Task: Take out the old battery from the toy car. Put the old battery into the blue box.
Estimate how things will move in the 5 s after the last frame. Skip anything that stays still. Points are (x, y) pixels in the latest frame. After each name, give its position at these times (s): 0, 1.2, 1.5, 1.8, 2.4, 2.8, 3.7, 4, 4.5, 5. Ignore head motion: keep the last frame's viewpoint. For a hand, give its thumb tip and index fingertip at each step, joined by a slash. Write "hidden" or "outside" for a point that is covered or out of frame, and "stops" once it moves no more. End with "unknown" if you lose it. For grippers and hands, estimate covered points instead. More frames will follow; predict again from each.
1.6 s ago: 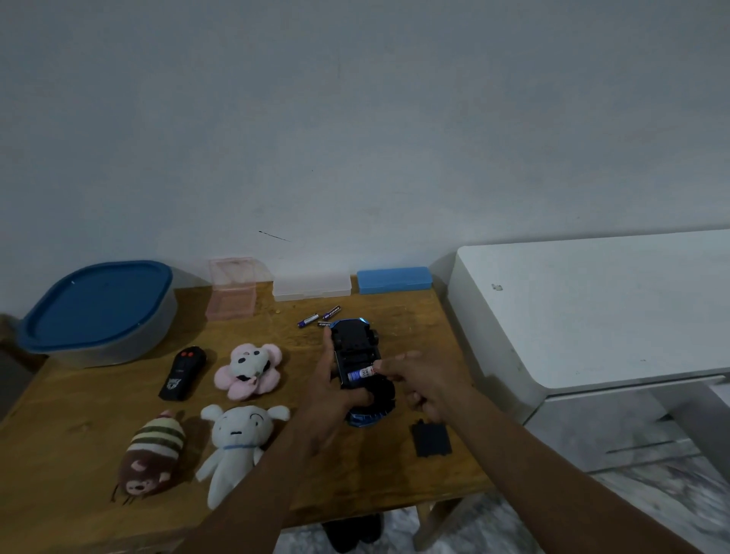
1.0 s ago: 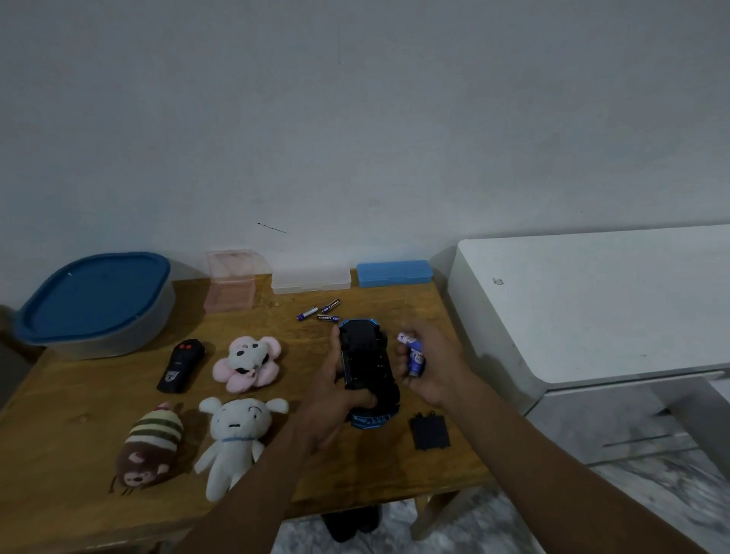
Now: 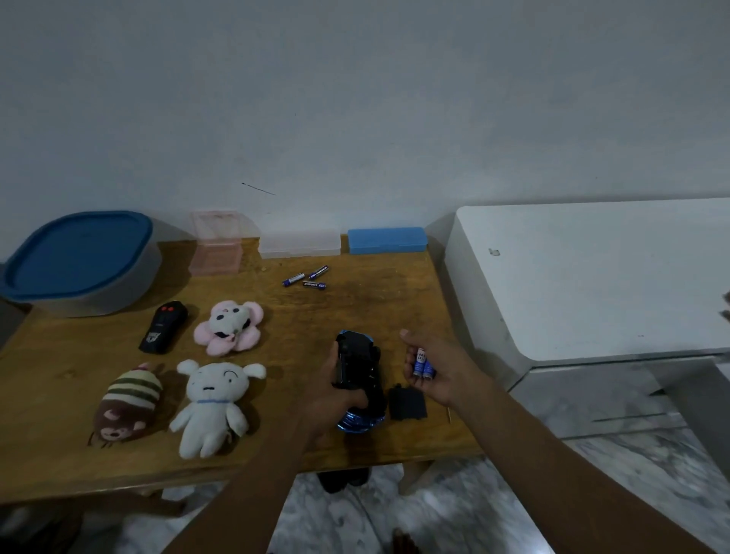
bunch of blue batteries: (423, 366) (427, 382) (435, 326) (443, 283) (439, 237) (433, 237) (442, 231) (424, 221) hidden hidden
left hand: (374, 407)/(353, 340) (328, 333)/(324, 302) (346, 294)/(340, 267) (366, 267)/(360, 243) (385, 244)/(385, 221) (383, 234)/(389, 219) (392, 219)/(386, 224) (389, 218)/(390, 219) stops
right hand: (396, 337)/(405, 342) (408, 339)/(412, 348) (409, 296)/(416, 304) (422, 266)/(424, 267) (424, 245)/(426, 245) (416, 245)/(420, 246) (427, 238)/(429, 245) (413, 232)/(413, 226) (406, 234)/(405, 227) (401, 237)/(387, 217)

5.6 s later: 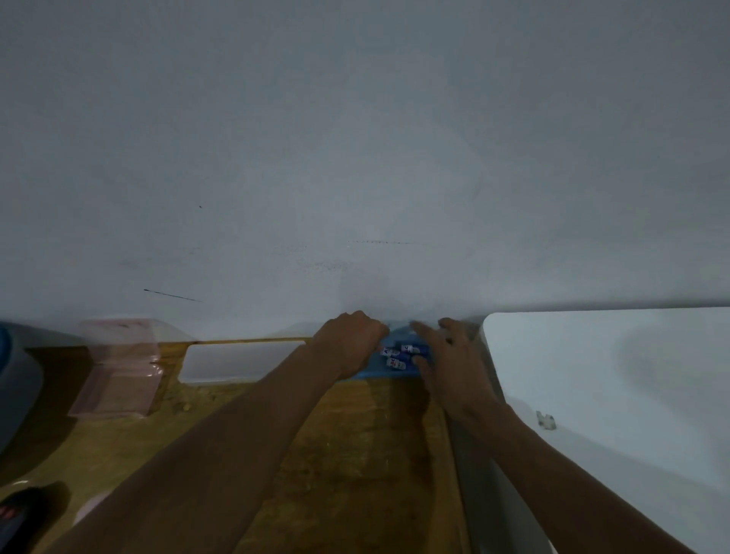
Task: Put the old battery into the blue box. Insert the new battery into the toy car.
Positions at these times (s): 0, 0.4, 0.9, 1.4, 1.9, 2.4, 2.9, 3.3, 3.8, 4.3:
left hand: (369, 343)/(381, 333) (338, 362)/(340, 337) (337, 366)/(335, 358) (337, 368)/(335, 364) (338, 380)/(335, 346) (280, 517)/(272, 461) outside outside outside outside/(126, 533)
right hand: (415, 352)/(418, 319) (417, 369)/(417, 345) (426, 366)/(425, 350) (423, 376)/(423, 370) (417, 387)/(424, 359) (370, 532)/(387, 471) outside outside outside outside

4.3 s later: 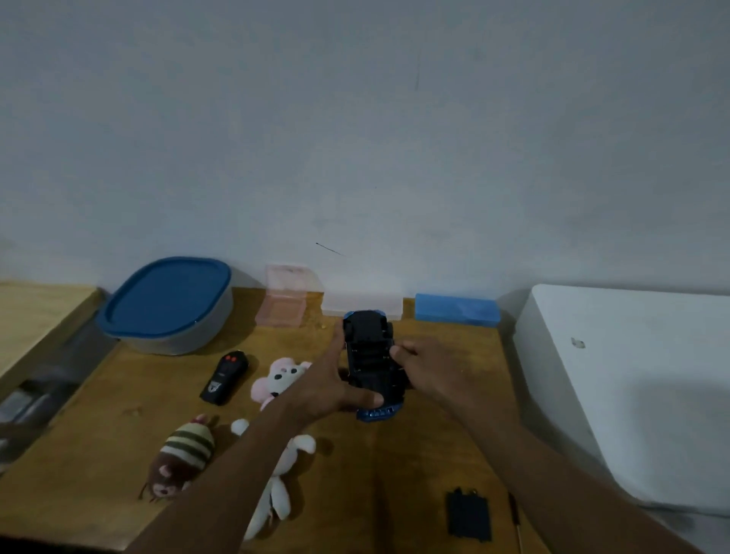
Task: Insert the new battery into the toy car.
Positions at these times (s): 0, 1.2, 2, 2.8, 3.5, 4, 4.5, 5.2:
black and blue toy car: (372, 364) (332, 320) (325, 316) (318, 310) (305, 309) (303, 311) (321, 314) (325, 313)
blue and silver AA battery: (368, 341) (368, 341) (368, 341) (368, 341) (368, 341) (350, 349) (368, 308) (334, 310)
blue and silver AA battery: hidden hidden hidden (385, 332) (374, 331) (382, 314) (390, 295) (358, 302)
left hand: (382, 401)/(359, 312) (329, 343)/(323, 288) (323, 339)/(313, 285) (317, 332)/(313, 280) (304, 332)/(299, 283) (304, 334)/(297, 285) (322, 337)/(313, 286) (325, 337)/(313, 275)
right hand: (394, 344)/(384, 352) (371, 341)/(366, 331) (362, 359)/(377, 361) (388, 321)/(377, 317) (367, 308)/(361, 311) (343, 334)/(342, 338) (365, 290)/(369, 290) (335, 292)/(339, 298)

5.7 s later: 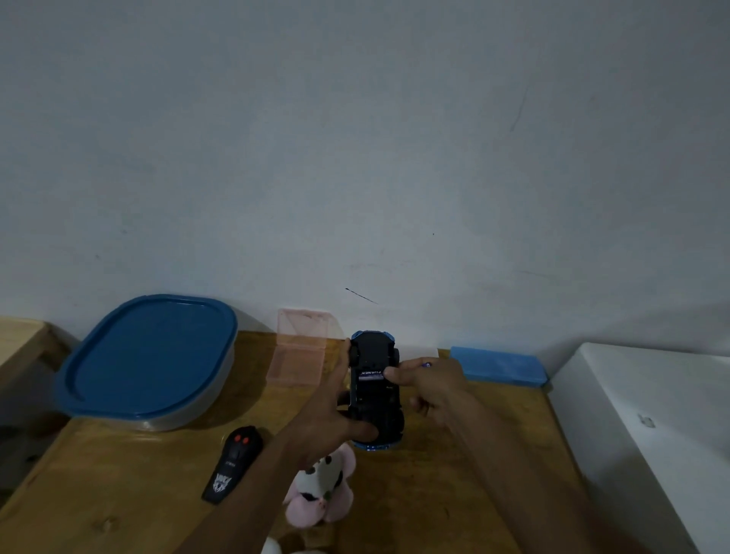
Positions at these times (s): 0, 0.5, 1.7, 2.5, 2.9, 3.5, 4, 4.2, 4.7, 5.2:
black and blue toy car: (374, 390) (382, 391) (381, 393) (371, 393) (370, 383) (370, 379) (366, 377) (368, 376) (368, 376) (362, 377)
blue and silver AA battery: (371, 376) (376, 376) (377, 377) hidden hidden (366, 364) (360, 364) stops
blue and silver AA battery: (427, 366) (424, 362) (395, 379) hidden hidden (370, 373) (362, 372) stops
blue and silver AA battery: hidden hidden (416, 354) hidden hidden hidden (379, 377) (370, 379) (381, 377) (379, 376)
left hand: (378, 431)/(358, 339) (383, 433)/(371, 341) (380, 431)/(369, 346) (374, 431)/(363, 347) (366, 422)/(353, 336) (369, 419)/(361, 336) stops
right hand: (384, 370)/(396, 372) (388, 365)/(408, 382) (381, 357)/(384, 354) (368, 378)/(364, 380) (365, 374)/(358, 373) (382, 347)/(364, 353) (386, 361)/(392, 366) (382, 364)/(386, 370) (393, 360)/(393, 357) (382, 373)/(380, 359)

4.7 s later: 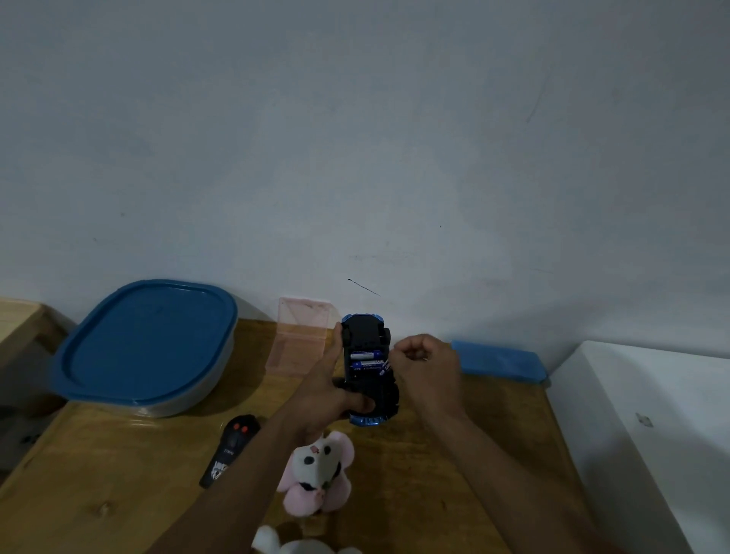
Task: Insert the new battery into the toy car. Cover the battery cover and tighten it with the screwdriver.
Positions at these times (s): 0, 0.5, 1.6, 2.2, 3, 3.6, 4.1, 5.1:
black and blue toy car: (368, 369) (363, 370) (364, 372) (385, 396) outside outside outside outside
blue and silver AA battery: (363, 355) (358, 356) (360, 360) (382, 381) outside outside outside hidden
blue and silver AA battery: (365, 363) (361, 364) (362, 369) (383, 390) outside outside outside hidden
blue and silver AA battery: (381, 370) (380, 370) (359, 379) (380, 401) outside outside outside hidden
left hand: (369, 408)/(361, 325) (365, 407)/(362, 333) (362, 413)/(357, 326) (386, 436)/(379, 348) outside/(443, 513) outside outside outside
right hand: (393, 354)/(394, 351) (382, 367)/(381, 352) (368, 377)/(382, 379) (396, 396)/(403, 400) outside outside outside outside

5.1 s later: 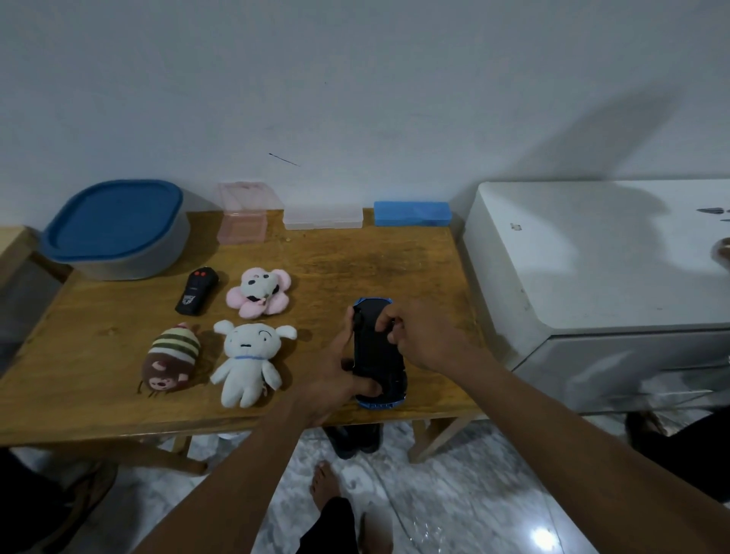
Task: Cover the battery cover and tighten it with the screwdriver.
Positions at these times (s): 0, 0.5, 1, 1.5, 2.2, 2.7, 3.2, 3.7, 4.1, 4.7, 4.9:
black and blue toy car: (378, 353) (380, 344) (380, 337) (379, 338) (418, 352) (416, 344) (410, 331) (406, 332) (402, 332) (398, 331) (397, 329)
black battery cover: (376, 347) (377, 341) (379, 336) (378, 336) (418, 349) (417, 341) (410, 327) (406, 328) (402, 328) (399, 327) (397, 325)
small screwdriver: (466, 351) (466, 351) hidden hidden hidden (465, 332) (445, 273) (435, 276) (430, 275) (424, 275) (421, 274)
left hand: (379, 391)/(354, 308) (382, 380)/(351, 299) (377, 339)/(359, 296) (374, 341)/(382, 315) (418, 358)/(403, 310) (415, 349)/(399, 305) (409, 338)/(405, 292) (405, 338)/(396, 289) (401, 336)/(391, 289) stops
right hand: (394, 329)/(377, 324) (390, 329)/(388, 320) (388, 324)/(403, 303) (386, 323)/(398, 323) (471, 346)/(467, 356) (461, 326)/(463, 326) (440, 276)/(448, 265) (434, 277)/(439, 267) (427, 277)/(433, 264) stops

